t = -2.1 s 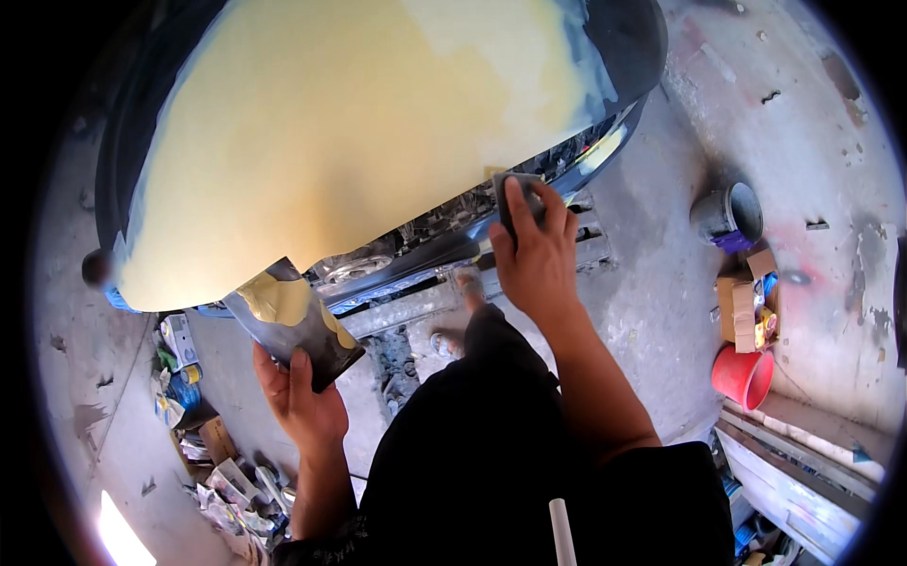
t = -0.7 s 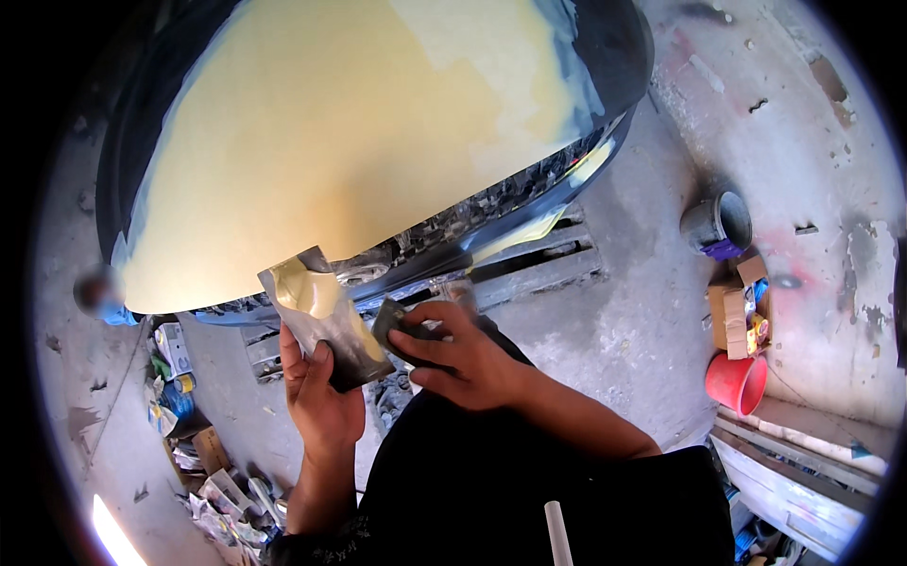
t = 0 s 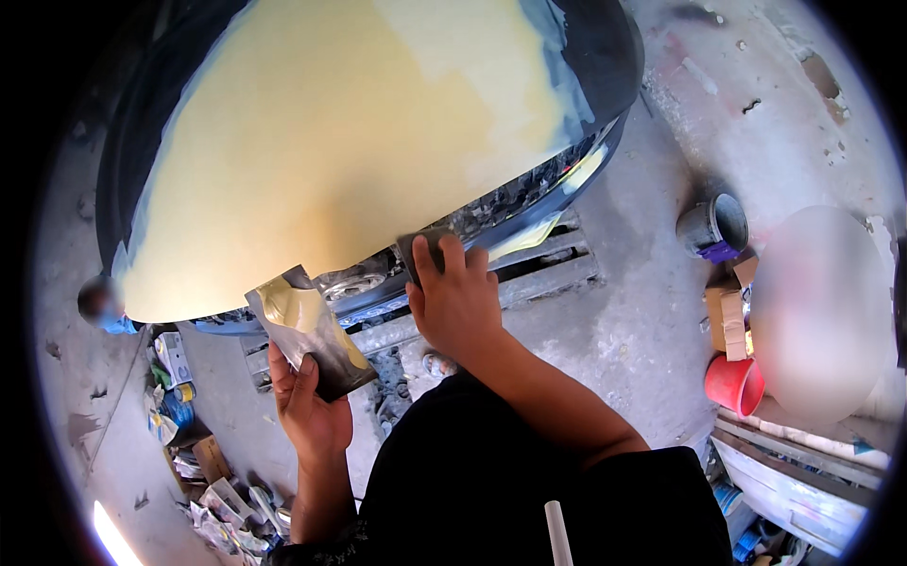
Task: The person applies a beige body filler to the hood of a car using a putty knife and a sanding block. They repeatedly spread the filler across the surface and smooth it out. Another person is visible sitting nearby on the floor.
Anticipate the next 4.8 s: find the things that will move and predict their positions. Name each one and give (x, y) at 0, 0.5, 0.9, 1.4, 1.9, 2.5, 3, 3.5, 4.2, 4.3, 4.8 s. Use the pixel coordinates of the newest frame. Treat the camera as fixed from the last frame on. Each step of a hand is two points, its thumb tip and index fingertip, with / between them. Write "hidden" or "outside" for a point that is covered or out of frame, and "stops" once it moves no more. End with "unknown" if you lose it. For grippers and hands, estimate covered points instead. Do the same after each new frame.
wide metal putty scraper: (310, 334) (308, 340) (318, 321) (304, 205) (297, 66) (206, 151) (223, 389) (236, 386) (230, 393) stops
dark metal putty spreader: (427, 253) (424, 267) (386, 342) (438, 241) (425, 23) outside outside outside outside outside outside
left hand: (305, 363)/(282, 324) (307, 370)/(282, 331) (320, 355)/(295, 312) (291, 235)/(284, 189) (296, 86)/(278, 62) (203, 174)/(177, 172) (236, 398)/(217, 401) (238, 385)/(222, 404) (235, 394)/(217, 407) stops
right hand: (421, 286)/(429, 240) (422, 295)/(430, 251) (410, 397)/(381, 352) (461, 220)/(415, 209) (432, 28)/(411, 7) outside outside outside outside outside outside

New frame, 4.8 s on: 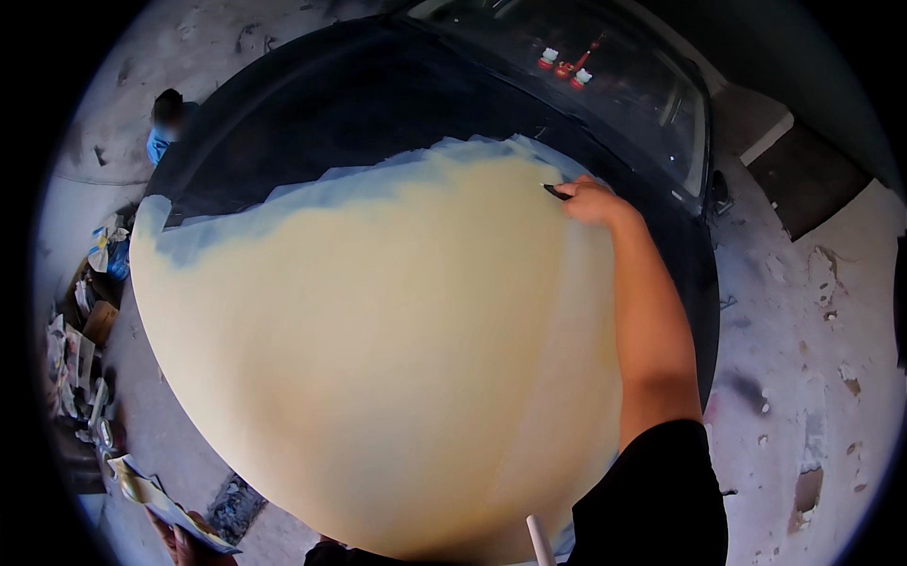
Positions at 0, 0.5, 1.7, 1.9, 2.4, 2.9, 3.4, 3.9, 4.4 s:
wide metal putty scraper: (170, 505) (173, 507) (173, 508) (174, 504) (166, 505) (164, 516) (166, 525) (168, 528) (191, 549)
dark metal putty spreader: (558, 192) (578, 172) (561, 191) (558, 210) (559, 282) (537, 399) (491, 504) (457, 550) outside
left hand: (178, 524)/(149, 491) (178, 525)/(150, 490) (179, 524)/(152, 492) (181, 523)/(153, 489) (177, 527)/(150, 484) (170, 548)/(149, 500) (168, 549)/(150, 507) (166, 549)/(148, 507) (189, 565)/(174, 524)
right hand: (569, 208)/(556, 190) (588, 194)/(581, 175) (577, 213)/(559, 197) (578, 231)/(556, 213) (581, 309)/(563, 277) (557, 429)/(539, 386) (498, 531)/(498, 493) outside/(461, 546) outside

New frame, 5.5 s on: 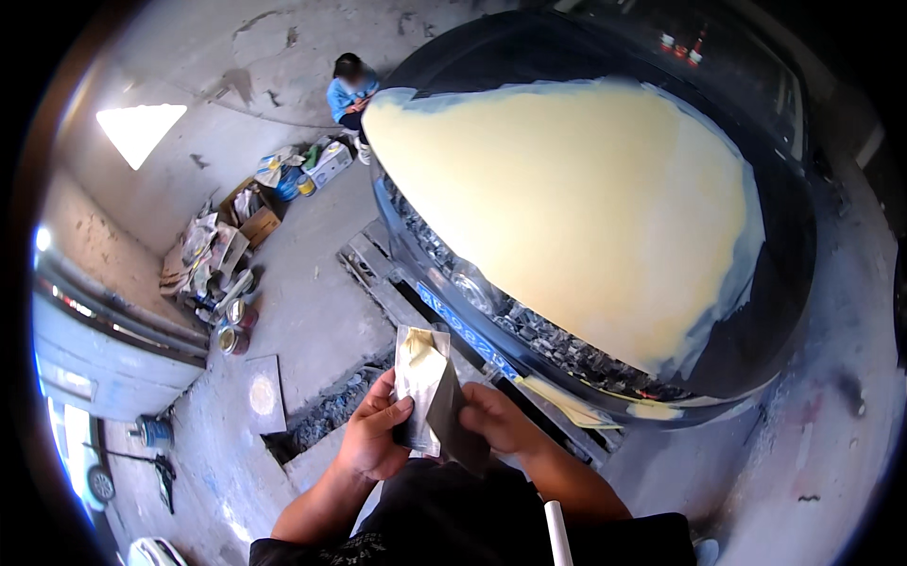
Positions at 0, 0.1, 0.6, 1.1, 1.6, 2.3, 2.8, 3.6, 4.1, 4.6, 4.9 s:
wide metal putty scraper: (421, 385) (396, 393) (222, 463) (203, 500) (174, 456) (157, 412) (153, 378) (138, 330) (133, 325) (141, 322) (167, 341)
dark metal putty spreader: (455, 417) (448, 404) (319, 475) (233, 494) (211, 441) (162, 388) (134, 356) (148, 296) (148, 303) (142, 308) (139, 302)
left hand: (408, 401)/(412, 363) (386, 412)/(386, 373) (243, 485)/(214, 464) (222, 516)/(201, 496) (192, 471)/(166, 454) (168, 429)/(152, 407) (150, 382)/(152, 371) (136, 332)/(137, 334) (132, 329)/(130, 330) (142, 325)/(140, 323) (166, 346)/(167, 345)
right hand: (460, 416)/(449, 411) (449, 394)/(440, 392) (327, 481)/(314, 440) (234, 495)/(213, 458) (203, 444)/(195, 425) (159, 385)/(149, 366) (144, 348)/(131, 353) (144, 292)/(145, 294) (143, 301)/(148, 302) (137, 308)/(143, 305) (136, 302)/(138, 299)

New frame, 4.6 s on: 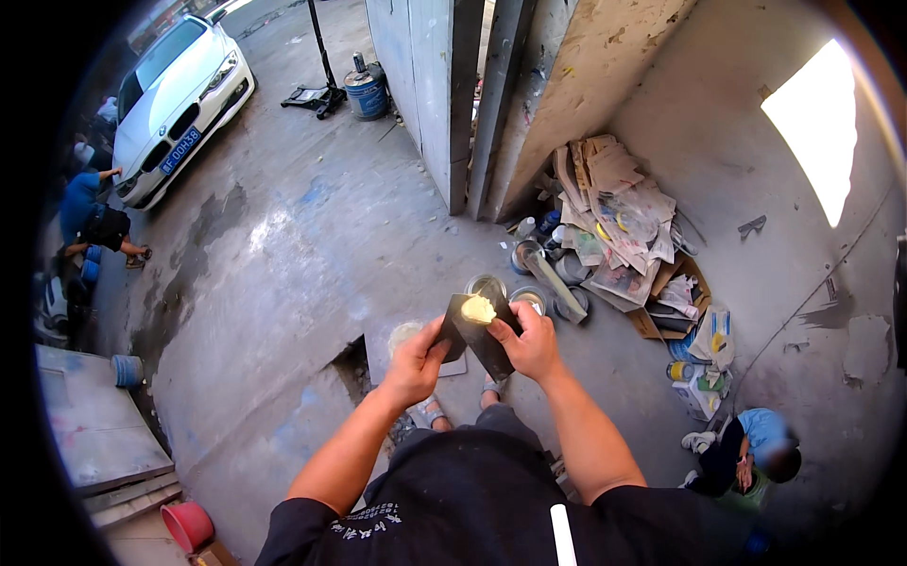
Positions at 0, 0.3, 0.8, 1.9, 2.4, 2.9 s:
wide metal putty scraper: (456, 327) (432, 363) (422, 393) (416, 396) (421, 391) (450, 356)
dark metal putty spreader: (492, 334) (516, 269) (512, 257) (521, 250) (524, 245) (483, 319)
left hand: (446, 344)/(454, 318) (421, 374)/(427, 355) (416, 402)/(418, 384) (414, 404)/(411, 384) (415, 398)/(416, 379) (443, 368)/(448, 343)
right hand: (489, 322)/(504, 312) (515, 265)/(526, 251) (522, 270)/(513, 261) (526, 261)/(524, 253) (528, 257)/(529, 249) (490, 312)/(489, 306)

